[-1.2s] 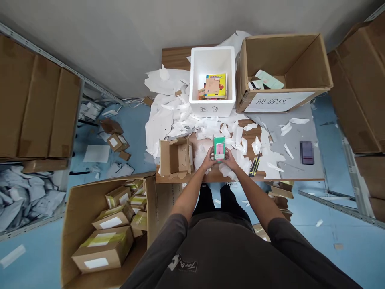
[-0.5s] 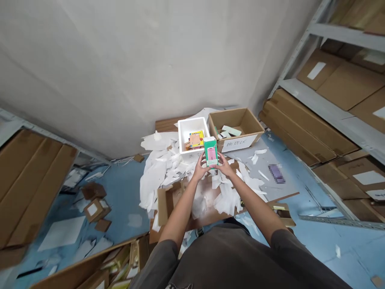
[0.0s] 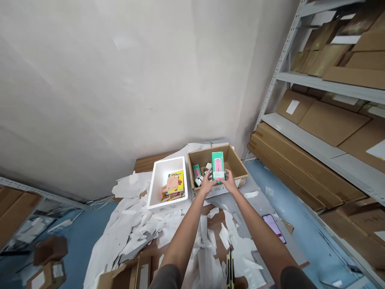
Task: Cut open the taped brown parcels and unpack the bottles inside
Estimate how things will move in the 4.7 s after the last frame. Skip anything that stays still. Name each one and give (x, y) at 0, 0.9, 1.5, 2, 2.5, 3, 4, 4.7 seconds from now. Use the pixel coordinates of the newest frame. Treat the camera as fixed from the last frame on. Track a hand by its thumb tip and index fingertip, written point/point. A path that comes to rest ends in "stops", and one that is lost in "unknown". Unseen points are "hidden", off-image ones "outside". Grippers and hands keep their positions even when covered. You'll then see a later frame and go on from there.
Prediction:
small open brown cardboard parcel: (125, 277) (125, 277) outside outside (205, 265) outside hidden hidden
left hand: (218, 181)/(212, 168) (189, 202)/(183, 188) outside outside outside outside outside outside
right hand: (218, 180)/(221, 169) (195, 203)/(197, 191) outside outside outside outside outside outside

